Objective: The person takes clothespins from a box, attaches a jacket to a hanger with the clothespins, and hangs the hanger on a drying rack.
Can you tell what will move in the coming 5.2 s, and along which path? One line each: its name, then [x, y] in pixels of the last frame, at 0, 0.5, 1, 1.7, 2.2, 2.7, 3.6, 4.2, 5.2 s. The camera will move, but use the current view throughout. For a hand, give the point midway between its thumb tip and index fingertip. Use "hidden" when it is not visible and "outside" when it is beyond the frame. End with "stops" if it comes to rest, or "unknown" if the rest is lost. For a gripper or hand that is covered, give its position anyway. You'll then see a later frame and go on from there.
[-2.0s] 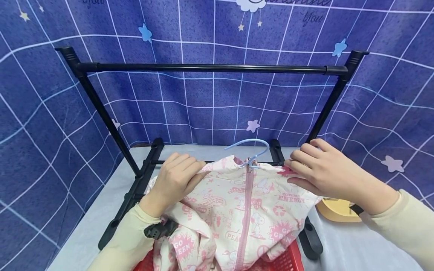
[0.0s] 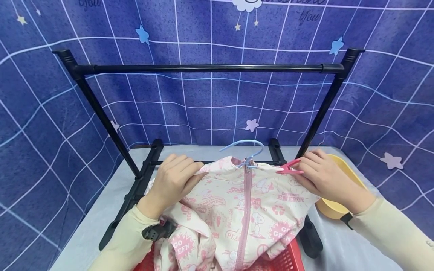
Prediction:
light blue hanger: [248, 161] [247, 161] [247, 160] [251, 159] [256, 159] [259, 159] [263, 156] [266, 156] [267, 157]
red clothespin: [288, 168] [289, 167] [290, 165] [295, 165] [299, 166] [302, 168] [304, 166] [304, 167] [300, 170]
left hand: [199, 168] [199, 168] [199, 170] [191, 172] [183, 175] [176, 179] [170, 181] unknown
right hand: [289, 173] [290, 171] [291, 171] [296, 171] [300, 173] [303, 174] [304, 176] [305, 178] [310, 177]

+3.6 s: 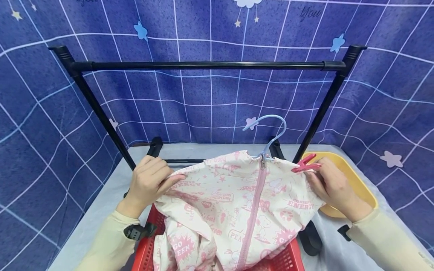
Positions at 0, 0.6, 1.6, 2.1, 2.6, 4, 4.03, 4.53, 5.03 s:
right hand: [305, 175] [305, 176] [310, 175] [322, 168] [330, 163] stops

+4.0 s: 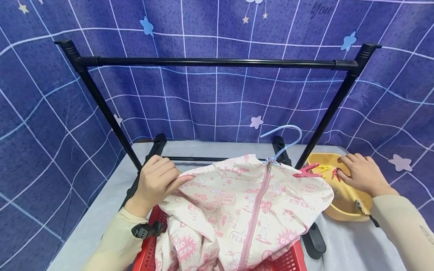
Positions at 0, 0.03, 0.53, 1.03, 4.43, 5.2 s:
red clothespin: [336, 174] [336, 174] [336, 174] [336, 174] [335, 171] [332, 162]

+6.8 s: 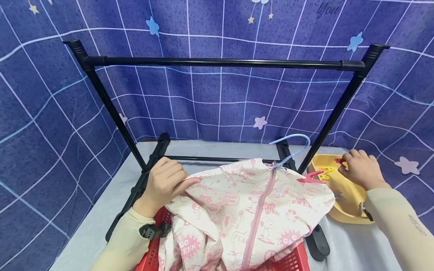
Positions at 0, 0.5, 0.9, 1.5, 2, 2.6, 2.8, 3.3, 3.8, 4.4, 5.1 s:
red clothespin: [340, 160] [345, 157] [347, 155] [339, 148] [342, 141] [340, 138] [338, 136] [336, 135] [334, 135] [329, 136] [328, 137]
right hand: [338, 165] [346, 162] [348, 161] [339, 152] [344, 145] [344, 142] [341, 141] [340, 139] [341, 139] [337, 140] [336, 143]

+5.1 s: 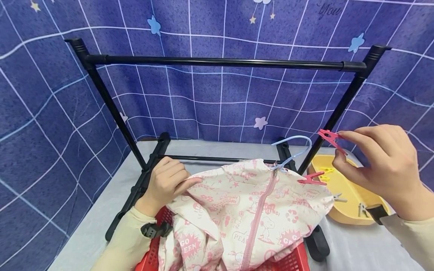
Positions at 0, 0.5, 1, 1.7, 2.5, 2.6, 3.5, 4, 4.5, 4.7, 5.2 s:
light blue hanger: [281, 166] [280, 165] [280, 166] [280, 165] [280, 166] [280, 166] [283, 158] [291, 156] [294, 158] [293, 158] [291, 161]
red clothespin: [311, 179] [311, 179] [311, 179] [310, 180] [313, 176] [313, 176] hidden hidden [320, 174] [319, 175] [316, 176]
red clothespin: [330, 138] [326, 140] [324, 142] [312, 146] [289, 156] [287, 157] [266, 169] [253, 174] [242, 176] [239, 176] [234, 174]
right hand: [337, 144] [336, 146] [332, 149] [320, 150] [296, 158] [294, 158] [270, 170] [257, 175] [250, 177] [248, 179] [242, 178]

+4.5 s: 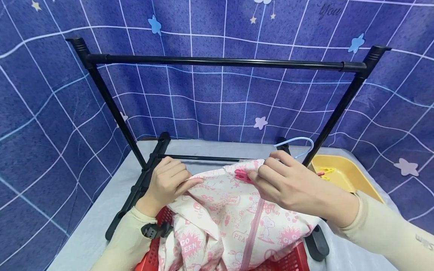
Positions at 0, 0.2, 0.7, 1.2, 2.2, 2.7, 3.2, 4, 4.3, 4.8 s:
light blue hanger: [294, 157] [294, 158] [291, 161] [292, 161] [298, 155] [301, 139] [296, 138] [276, 171] [278, 168] [279, 166]
red clothespin: [320, 174] [320, 175] [316, 176] [316, 176] hidden hidden hidden hidden [297, 181] [299, 181]
red clothespin: [243, 175] [240, 175] [235, 174] [232, 173] hidden hidden hidden [232, 168] [232, 166] [230, 164]
right hand: [251, 177] [249, 178] [243, 177] [242, 174] [236, 167] [232, 167] [232, 171] [233, 167] [232, 168] [229, 166]

